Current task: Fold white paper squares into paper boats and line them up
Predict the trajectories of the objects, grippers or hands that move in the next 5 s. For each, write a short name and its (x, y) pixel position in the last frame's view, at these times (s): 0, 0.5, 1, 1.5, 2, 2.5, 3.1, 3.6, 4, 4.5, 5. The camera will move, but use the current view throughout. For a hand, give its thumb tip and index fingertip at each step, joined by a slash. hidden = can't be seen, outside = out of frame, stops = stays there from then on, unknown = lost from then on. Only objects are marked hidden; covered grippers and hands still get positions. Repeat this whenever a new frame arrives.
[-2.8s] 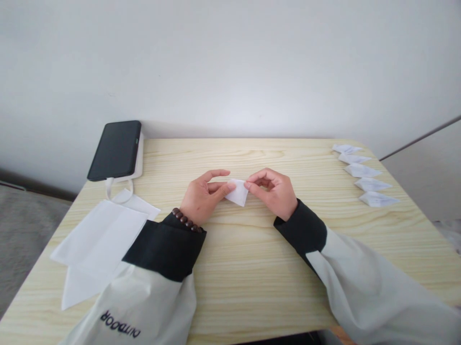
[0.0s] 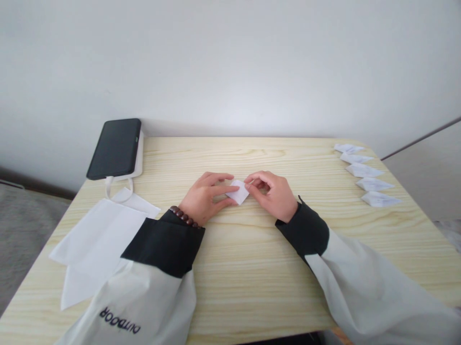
folded white paper: (238, 192) (238, 191) (237, 195) (238, 194) (238, 195) (237, 193) (232, 191) (235, 194) (236, 188) (238, 183) (237, 181)
left hand: (236, 200)/(239, 189) (234, 195)/(239, 193) (230, 190)/(232, 188) (230, 189)/(232, 186) (230, 188)/(232, 185) (230, 187)/(231, 185) (231, 188)/(231, 181) (237, 187)/(235, 188) (238, 185)/(236, 183) (235, 181)/(237, 183) (234, 182)/(233, 173)
right hand: (248, 186)/(245, 185) (247, 198)/(242, 199) (244, 189)/(243, 191) (243, 187)/(242, 188) (242, 186)/(241, 189) (245, 186)/(244, 186) (240, 189)/(242, 186) (241, 194)/(246, 201) (245, 189)/(247, 198) (247, 186)/(245, 188) (250, 187)/(245, 183)

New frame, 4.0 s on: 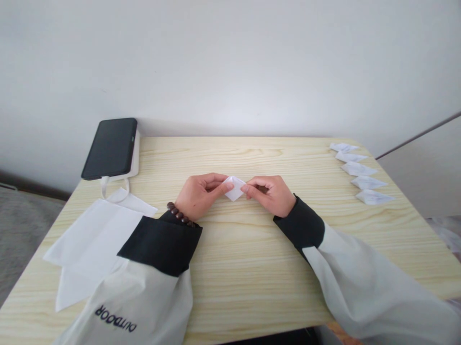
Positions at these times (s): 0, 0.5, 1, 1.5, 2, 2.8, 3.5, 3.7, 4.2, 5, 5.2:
left hand: (235, 184)/(234, 182) (233, 180)/(234, 182) (231, 182)/(231, 173) (235, 192)/(231, 190) (231, 191)/(229, 191) (223, 196)/(232, 194) (235, 194)/(231, 193) (236, 190)/(235, 185) (236, 188)/(236, 189) (241, 193)/(239, 197) (240, 192)/(243, 195)
right hand: (242, 188)/(245, 198) (244, 185)/(243, 188) (247, 186)/(242, 182) (244, 189)/(243, 187) (242, 190)/(244, 190) (251, 194)/(238, 196) (240, 193)/(242, 189) (244, 190)/(245, 190) (247, 186)/(247, 184) (244, 189)/(243, 192) (245, 187)/(243, 192)

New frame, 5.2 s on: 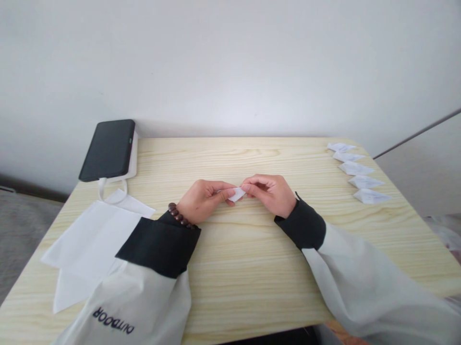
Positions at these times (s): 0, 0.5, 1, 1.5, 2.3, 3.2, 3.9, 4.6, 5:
folded white paper: (236, 194) (232, 181) (233, 183) (235, 186) (234, 185) (235, 184) (233, 185) (235, 185) (235, 190)
left hand: (238, 192)/(242, 195) (235, 176)/(231, 175) (236, 182)/(235, 175) (235, 187)/(235, 180) (228, 185)/(236, 173) (235, 181)/(233, 175) (239, 190)/(234, 182) (243, 197)/(238, 187) (243, 195)/(241, 196)
right hand: (243, 187)/(241, 192) (242, 186)/(239, 187) (236, 190)/(238, 182) (240, 188)/(239, 184) (244, 187)/(239, 186) (246, 189)/(234, 188) (239, 187)/(238, 182) (243, 181)/(244, 182) (240, 185)/(243, 190)

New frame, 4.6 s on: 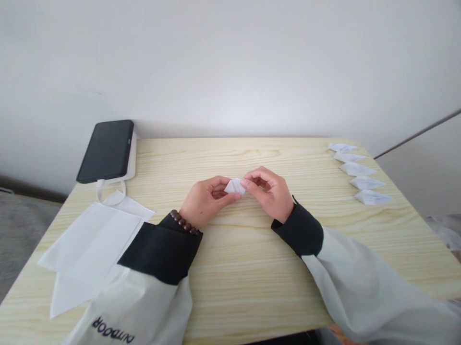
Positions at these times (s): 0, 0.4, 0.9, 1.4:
left hand: (243, 198)/(238, 188) (243, 197)/(241, 198) (240, 191)/(239, 189) (233, 177)/(232, 176)

